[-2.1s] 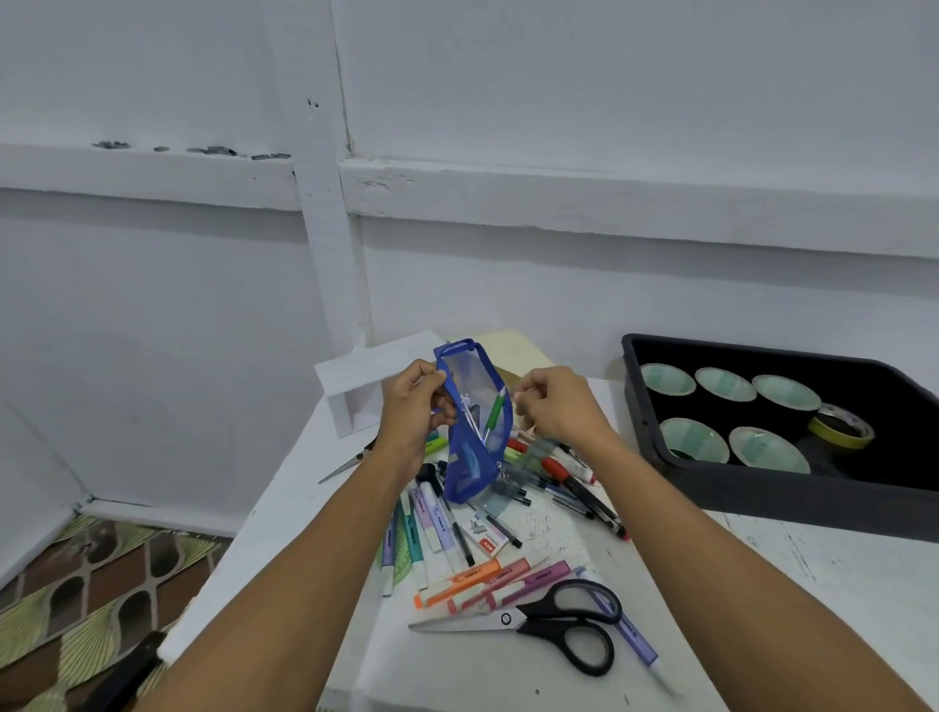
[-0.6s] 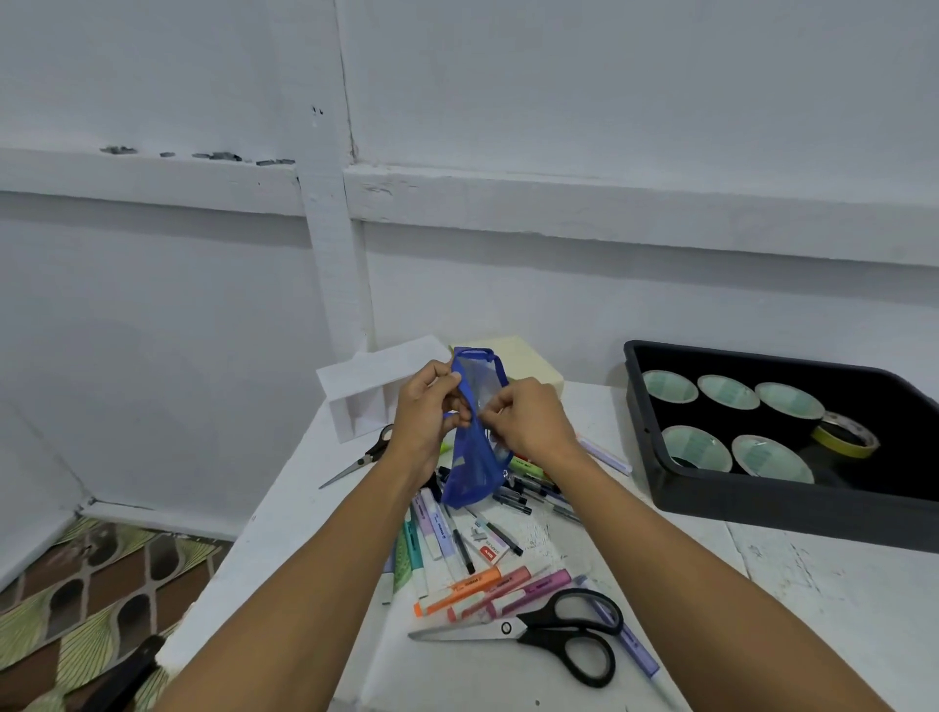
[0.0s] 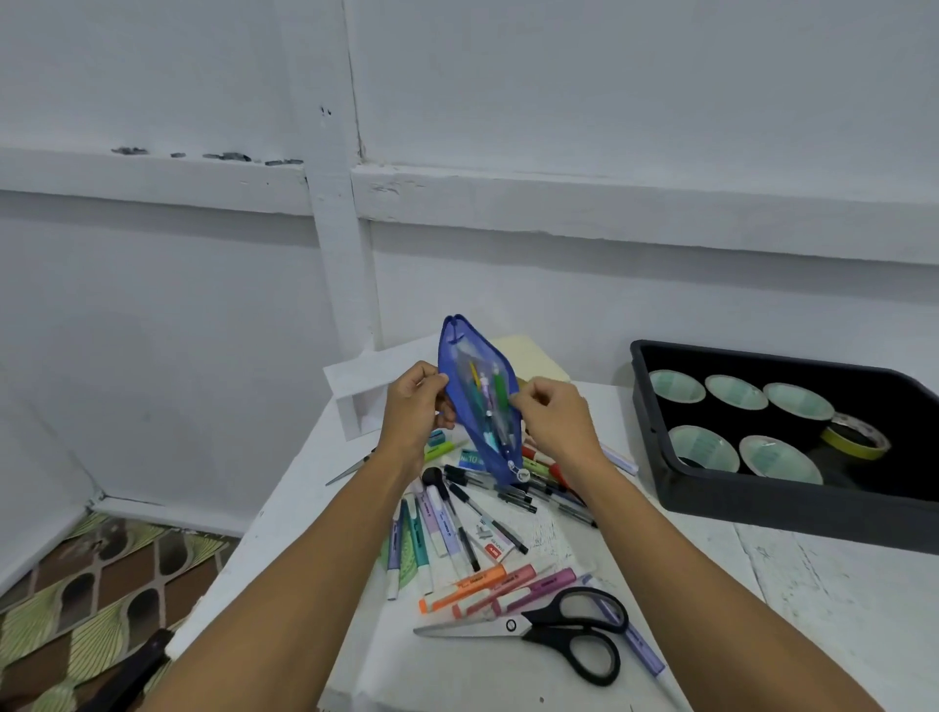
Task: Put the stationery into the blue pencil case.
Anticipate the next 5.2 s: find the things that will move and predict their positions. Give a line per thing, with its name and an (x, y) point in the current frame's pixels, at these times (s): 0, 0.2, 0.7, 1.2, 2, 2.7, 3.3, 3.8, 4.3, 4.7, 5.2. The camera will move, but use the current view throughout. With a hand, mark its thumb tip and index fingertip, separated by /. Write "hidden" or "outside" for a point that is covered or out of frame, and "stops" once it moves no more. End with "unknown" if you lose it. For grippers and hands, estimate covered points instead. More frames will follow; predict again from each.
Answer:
blue mesh pencil case: (481, 399) (485, 407) (474, 402) (465, 416) (364, 417) (359, 423) (359, 422) (365, 424) (375, 427) (395, 431) (427, 438)
small light blue sharpener: hidden hidden hidden hidden (432, 439) (434, 377) hidden hidden hidden hidden hidden
small round black item: (431, 476) (431, 476) (431, 476) (431, 476) (431, 476) (431, 476) (431, 475) (425, 379) (373, 471) (392, 475) (407, 480)
left hand: (443, 379)/(447, 391) (443, 378)/(450, 392) (435, 380)/(441, 393) (426, 372)/(432, 386) (326, 375)/(332, 390) (322, 387)/(328, 402) (323, 385)/(332, 395) (332, 384)/(340, 394) (341, 386)/(347, 397) (364, 396)/(368, 402) (398, 396)/(399, 405)
right hand: (515, 399)/(515, 417) (528, 398)/(531, 414) (509, 395)/(513, 411) (590, 399)/(581, 408) (469, 448)/(451, 446) (431, 381)/(438, 369) (433, 480)/(429, 459) (421, 390)/(423, 370) (468, 476)/(457, 472) (486, 547)/(490, 511) (523, 598)/(526, 564)

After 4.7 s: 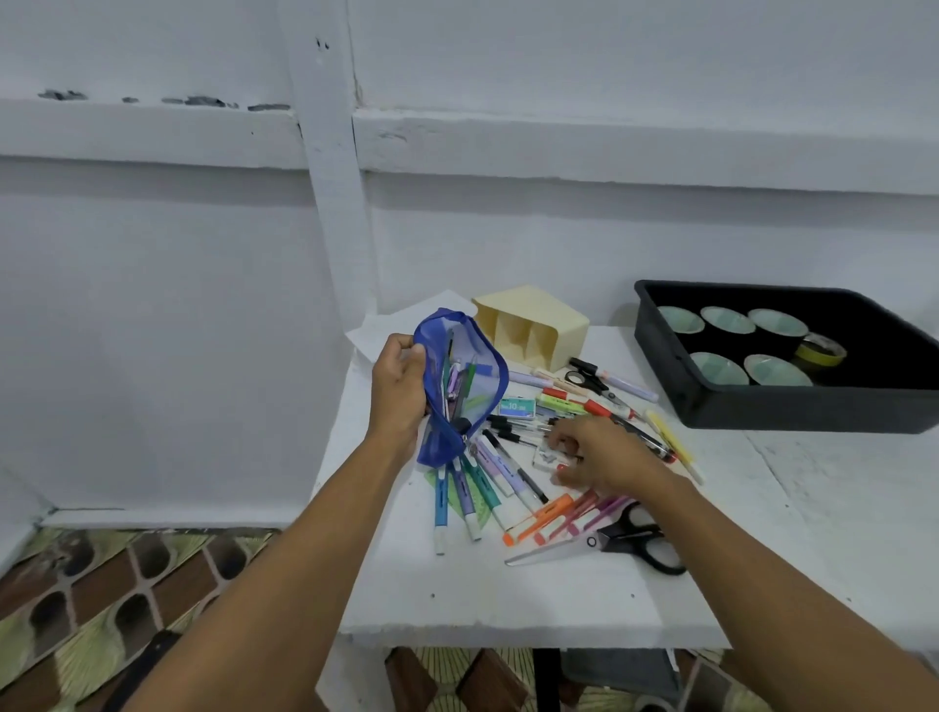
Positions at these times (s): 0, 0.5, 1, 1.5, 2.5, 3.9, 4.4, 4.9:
blue mesh pencil case: (458, 383) (489, 386) (489, 391) (505, 393) (468, 386) (423, 391) (414, 393) (409, 393)
small round black item: (459, 426) (474, 428) (490, 431) (503, 435) (471, 429) (427, 433) (418, 437) (412, 438)
green plastic protractor: (464, 499) (464, 499) (464, 499) (464, 499) (464, 499) (464, 499) (464, 499) (462, 479)
teal and white highlighter: (487, 492) (487, 492) (487, 492) (487, 492) (487, 492) (487, 492) (491, 468) hidden
purple and white highlighter: (465, 498) (465, 498) (465, 498) (465, 498) (465, 498) (465, 498) (459, 455) (460, 453)
left hand: (419, 353)/(427, 358) (453, 349)/(459, 357) (452, 352)/(460, 360) (466, 351)/(477, 360) (426, 348)/(437, 359) (383, 358)/(391, 367) (371, 361)/(379, 369) (367, 363)/(377, 367)
right hand: (552, 480)/(548, 448) (598, 517)/(593, 488) (662, 468)/(648, 466) (646, 502)/(651, 489) (615, 438)/(591, 416) (496, 471)/(498, 460) (479, 473)/(468, 464) (444, 499)/(465, 466)

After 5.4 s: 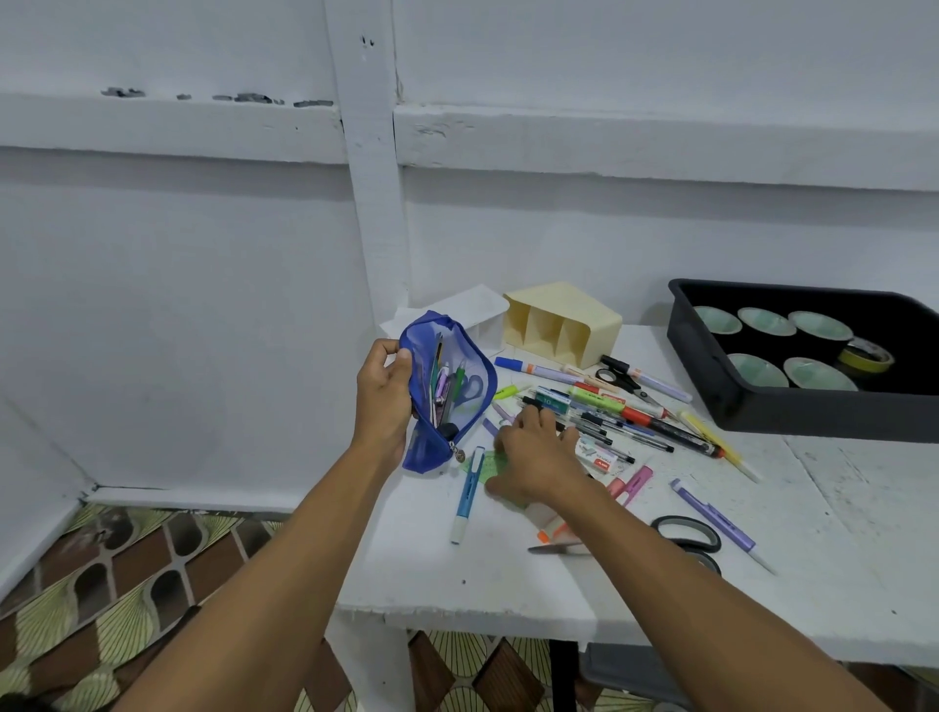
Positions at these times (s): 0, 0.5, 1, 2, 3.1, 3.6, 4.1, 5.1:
blue mesh pencil case: (445, 388) (445, 392) (451, 393) (481, 384) (490, 376) (521, 378) (532, 380) (531, 364)
small round black item: (448, 430) (449, 435) (454, 437) (486, 426) hidden hidden hidden hidden
green plastic protractor: (496, 473) (514, 478) (502, 461) (512, 377) hidden hidden hidden hidden
left hand: (405, 353)/(415, 361) (405, 358)/(414, 364) (414, 358)/(422, 365) (446, 353)/(453, 359) (456, 334)/(466, 341) (471, 346)/(478, 360) (485, 351)/(492, 366) (491, 329)/(504, 337)
right hand: (486, 484)/(501, 452) (490, 481)/(505, 444) (494, 467)/(511, 431) (536, 371)/(529, 376) (533, 389)/(539, 398) (569, 375)/(566, 385) (579, 371)/(575, 382) (673, 438)/(651, 427)

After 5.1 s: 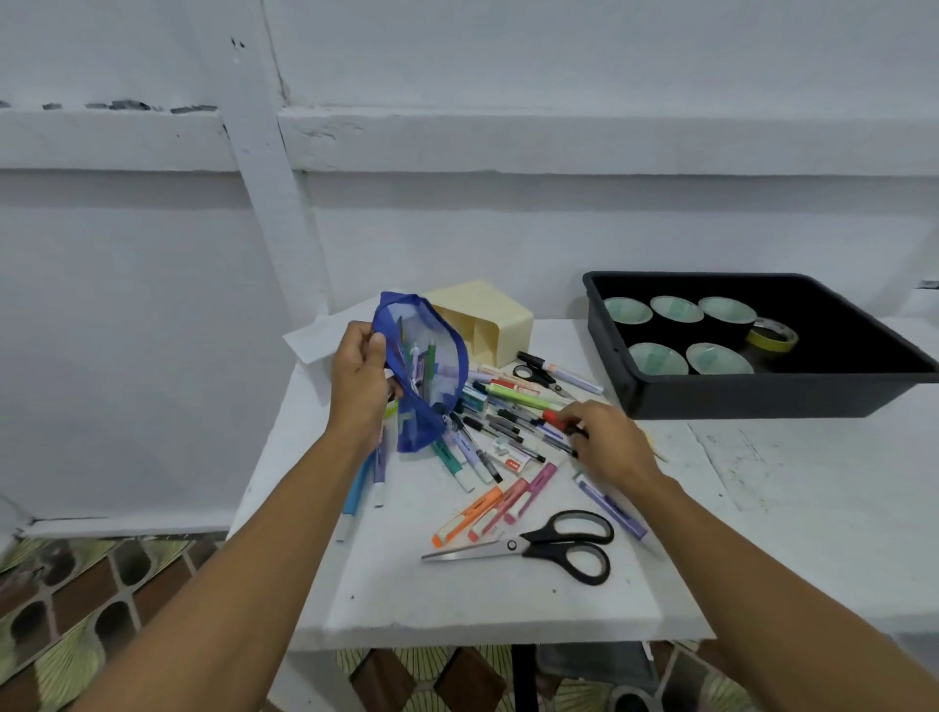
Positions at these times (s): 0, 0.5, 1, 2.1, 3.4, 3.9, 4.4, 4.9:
blue mesh pencil case: (420, 368) (438, 360) (437, 369) (443, 382) (427, 370) (485, 345) (492, 329) (511, 351)
left hand: (376, 335)/(388, 344) (394, 330)/(408, 340) (393, 339)/(406, 350) (400, 347)/(416, 354) (378, 347)/(392, 351) (391, 346)/(369, 315) (416, 339)/(423, 324) (446, 316)/(451, 302)
right hand: (577, 432)/(557, 422) (551, 416)/(533, 414) (559, 413)/(542, 401) (625, 430)/(595, 424) (451, 417)/(458, 400) (547, 333)/(548, 329) (560, 297)/(552, 300) (576, 321)/(575, 311)

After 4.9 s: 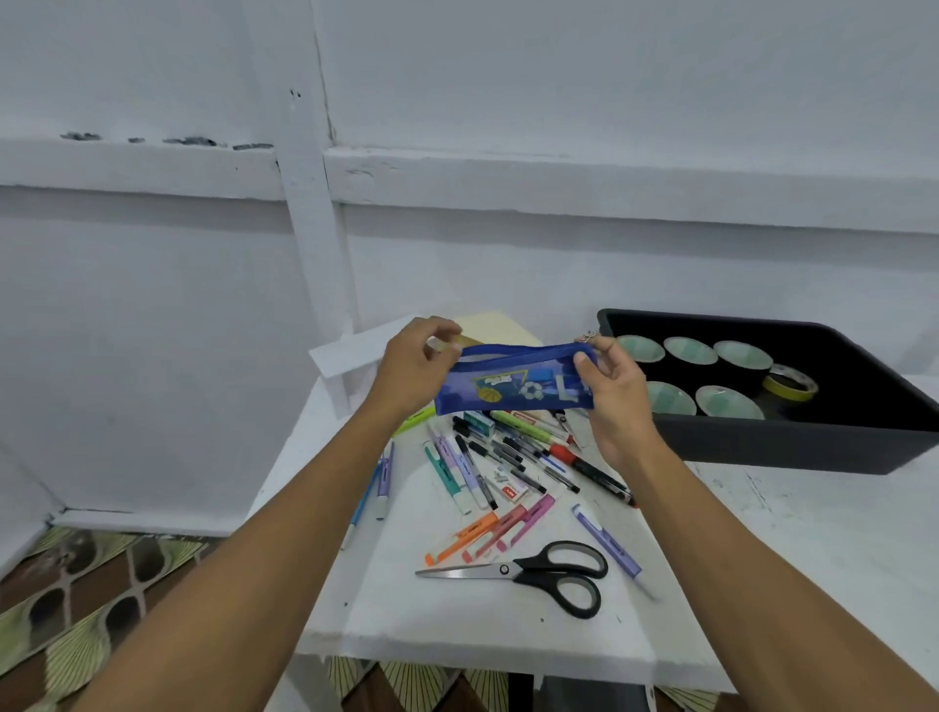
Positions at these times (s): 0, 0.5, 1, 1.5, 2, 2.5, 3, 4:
blue mesh pencil case: (515, 379) (516, 414) (516, 423) (523, 392) (556, 364) (545, 375) (542, 382) (545, 387)
left hand: (456, 341)/(462, 329) (552, 345)/(562, 333) (556, 362)/(562, 361) (510, 358)/(519, 357) (486, 382)/(476, 344) (477, 387)/(476, 375) (478, 409)/(486, 368) (480, 371)/(485, 365)
right hand: (579, 355)/(578, 345) (570, 373)/(568, 364) (577, 373)/(573, 367) (599, 349)/(599, 342) (639, 364)/(628, 357) (624, 375)/(613, 367) (609, 382)/(603, 362) (618, 385)/(616, 376)

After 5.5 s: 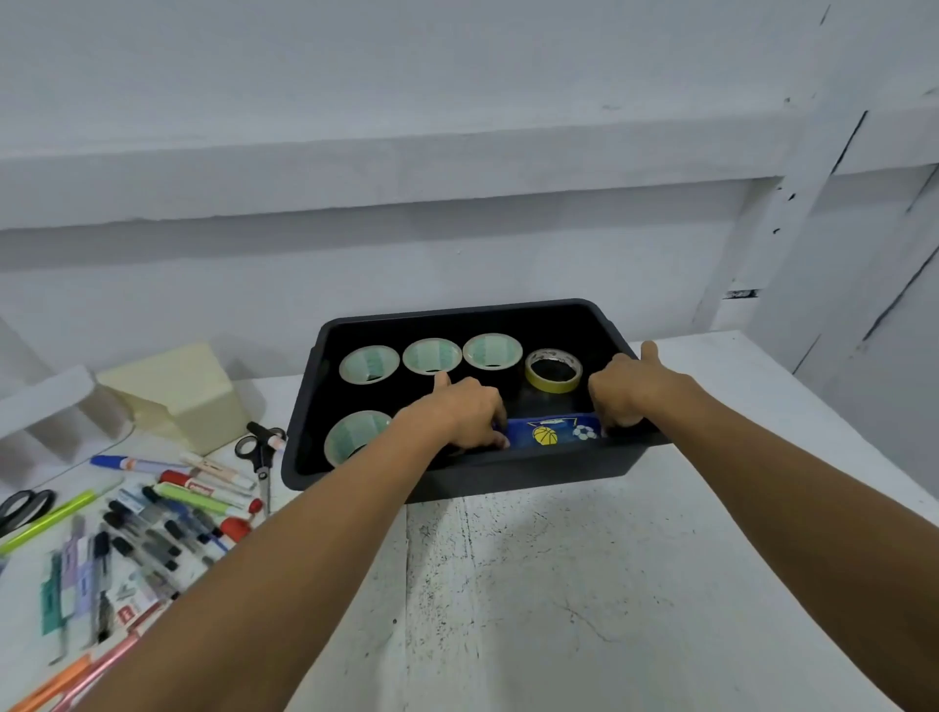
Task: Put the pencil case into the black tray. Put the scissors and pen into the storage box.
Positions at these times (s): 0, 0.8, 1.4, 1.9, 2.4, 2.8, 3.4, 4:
blue mesh pencil case: (555, 432) (526, 430) (589, 427) stops
white tiered storage box: (51, 426) (51, 426) (51, 426) (51, 426) (70, 412) (108, 375) (125, 367) (129, 369)
pale yellow storage box: (178, 396) (178, 396) (178, 396) (178, 396) (187, 390) (220, 364) (232, 375) (228, 379)
left hand: (510, 437)/(503, 427) (466, 407)/(468, 402) (360, 453)/(354, 464) (105, 465)/(86, 426) (43, 429)/(14, 384) (43, 377)/outside (63, 389)/(57, 363) (58, 404)/(76, 378)
right hand: (607, 424)/(606, 403) (565, 414)/(557, 415) (438, 455)/(472, 470) (166, 436)/(177, 406) (174, 401)/(192, 366) (215, 381)/(238, 372) (218, 416)/(230, 421) (221, 421)/(226, 427)

